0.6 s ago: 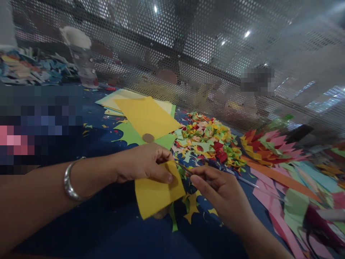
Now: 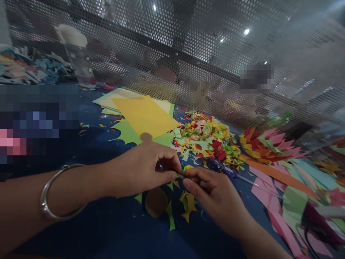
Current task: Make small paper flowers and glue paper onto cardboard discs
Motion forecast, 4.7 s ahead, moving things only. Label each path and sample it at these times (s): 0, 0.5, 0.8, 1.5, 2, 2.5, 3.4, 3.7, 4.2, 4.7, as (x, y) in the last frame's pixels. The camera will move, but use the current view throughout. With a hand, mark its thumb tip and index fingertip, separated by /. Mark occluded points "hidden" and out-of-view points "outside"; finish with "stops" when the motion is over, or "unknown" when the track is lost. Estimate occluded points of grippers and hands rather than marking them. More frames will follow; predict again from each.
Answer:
small folded yellow paper sheet: (136, 178) (123, 170) stops
black thread snips: (193, 181) (195, 185) (195, 186) (190, 191) (188, 192) (185, 194) stops
thin yellow paper strip: hidden (176, 176) (173, 157) (180, 153) (185, 161) (181, 163) (182, 168) (183, 169) (184, 168) (184, 171)
left hand: (178, 175)/(179, 177) (170, 181)/(176, 173) (174, 163)/(173, 156) (181, 158)/(178, 155) (186, 167)/(181, 163) (184, 170)/(179, 161) (186, 176)/(181, 163) (189, 178)/(181, 161) (184, 178)/(181, 164) (182, 178)/(183, 169)
right hand: (184, 179)/(180, 183) (182, 188)/(180, 184) (183, 190)/(181, 183) (182, 191)/(181, 179) (178, 186)/(168, 180) (185, 170)/(181, 171) (183, 168)/(189, 167) (184, 166)/(189, 166) stops

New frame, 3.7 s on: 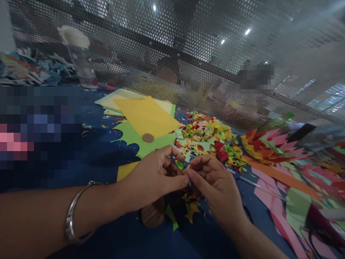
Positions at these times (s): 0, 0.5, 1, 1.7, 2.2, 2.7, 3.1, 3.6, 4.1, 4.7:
black thread snips: (187, 196) (187, 196) (187, 196) (187, 196) (187, 196) (187, 196) (187, 196) (195, 197) (198, 202) (198, 202)
thin yellow paper strip: (187, 170) (188, 169) (187, 173) (188, 173) (176, 148) stops
thin blue rolling stick: hidden hidden hidden hidden hidden hidden hidden hidden (201, 180) (197, 171)
left hand: (192, 180)/(184, 162) (187, 179)/(183, 166) (186, 180)/(186, 170) (189, 183)/(186, 168) (182, 154)/(176, 152) (181, 153)/(176, 149) (181, 153)/(176, 150) (180, 152)/(175, 150) (179, 153)/(175, 151) (180, 156)/(176, 153)
right hand: (188, 168)/(192, 168) (188, 169)/(191, 167) (189, 169)/(192, 168) (197, 164)/(200, 164) (198, 168)/(199, 169) (150, 233)/(156, 205) (183, 203)/(182, 201) (191, 197)/(194, 203) (208, 181)/(209, 184) (209, 178)/(211, 182)

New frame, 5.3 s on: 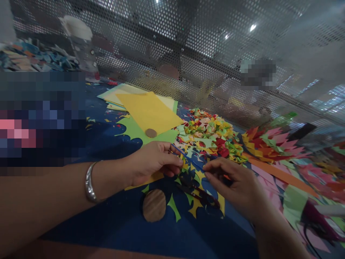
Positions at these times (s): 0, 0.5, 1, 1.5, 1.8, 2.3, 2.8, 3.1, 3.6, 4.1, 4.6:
thin yellow paper strip: (181, 161) (181, 167) (178, 172) (179, 174) (180, 177) (179, 179) (182, 179) (181, 179) hidden hidden hidden
thin blue rolling stick: (190, 160) (193, 169) (193, 171) (195, 173) (195, 174) (196, 176) (197, 177) (197, 177) (196, 176) (195, 178) (194, 174)
left hand: (185, 163)/(182, 159) (188, 152)/(181, 164) (192, 165)/(178, 170) (189, 169)/(184, 169) (191, 172)/(187, 172) (189, 175)/(188, 171) (193, 171)/(189, 170) (189, 172)/(187, 170) (187, 174)/(186, 166) (188, 173)/(188, 166) (186, 171)/(187, 163)
right hand: (208, 173)/(204, 173) (207, 177)/(203, 177) (207, 178)/(203, 178) (207, 179)/(203, 179) (203, 180)/(202, 183) (204, 178)/(203, 186) (206, 179)/(206, 188) (205, 180)/(205, 189) (203, 178)/(205, 187) (205, 178)/(206, 188) (203, 178)/(203, 184)

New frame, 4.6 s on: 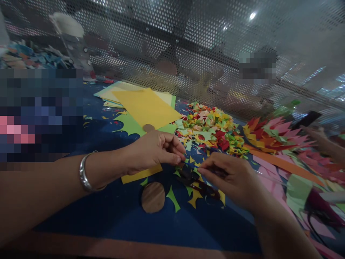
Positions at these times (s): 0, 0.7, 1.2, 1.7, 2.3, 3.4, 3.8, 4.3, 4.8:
thin yellow paper strip: hidden hidden (180, 156) hidden hidden (174, 139) (178, 144) (180, 151) (182, 154)
thin blue rolling stick: (192, 165) (193, 163) (194, 161) (195, 163) (196, 162) (204, 162) hidden hidden hidden
small green and yellow paper flower: hidden hidden hidden hidden hidden hidden (199, 152) (184, 157) (184, 160)
left hand: (183, 163)/(184, 154) (185, 160)/(184, 153) (183, 155)/(182, 148) (187, 158)/(186, 155) (183, 159)/(182, 157) (173, 139)/(177, 136) (178, 144)/(178, 141) (182, 150)/(181, 142) (184, 162)/(184, 147)
right hand: (201, 169)/(202, 175) (202, 168)/(203, 174) (206, 167)/(208, 173) (205, 165)/(207, 171) (208, 166)/(209, 172) (208, 164)/(215, 171) (202, 158)/(203, 163) (186, 154)/(183, 152) (187, 157)/(186, 158)

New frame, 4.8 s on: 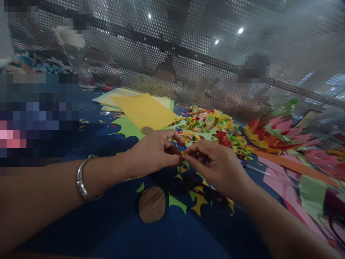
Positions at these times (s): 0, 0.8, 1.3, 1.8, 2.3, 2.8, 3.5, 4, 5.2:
thin yellow paper strip: (182, 154) (179, 145) (177, 144) (176, 145) (175, 146) hidden hidden hidden hidden
small green and yellow paper flower: (185, 160) (202, 154) (203, 152) (200, 146) (199, 152) (198, 143) (189, 151) (189, 147) (193, 145)
left hand: (185, 162)/(184, 147) (182, 148)/(177, 142) (181, 147)/(174, 142) (177, 151)/(174, 148) (173, 149)/(171, 146) (177, 148)/(179, 142) (186, 150)/(186, 145) (184, 145)/(183, 143) (182, 144)/(186, 148)
right hand: (188, 157)/(187, 159) (209, 150)/(209, 152) (210, 153)/(211, 158) (208, 148)/(208, 152) (207, 152)/(208, 157) (206, 145)/(205, 150) (197, 153)/(195, 155) stops

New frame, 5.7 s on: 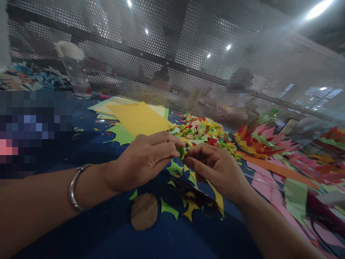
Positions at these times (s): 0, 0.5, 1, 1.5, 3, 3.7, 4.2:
small green and yellow paper flower: (182, 153) (183, 155) (183, 157) (181, 158) (184, 165) (181, 166) (181, 167)
left hand: (174, 155)/(178, 162) (173, 158)/(180, 165) (175, 159)/(178, 168) (174, 159)/(177, 165) (178, 167)/(183, 170) (176, 167)/(180, 167) (175, 165)/(178, 166)
right hand: (185, 160)/(186, 161) (183, 163)/(188, 158) (184, 162)/(187, 157) (183, 162)/(187, 162) (180, 167)/(185, 166) (185, 162)/(186, 162) (185, 162)/(185, 162)

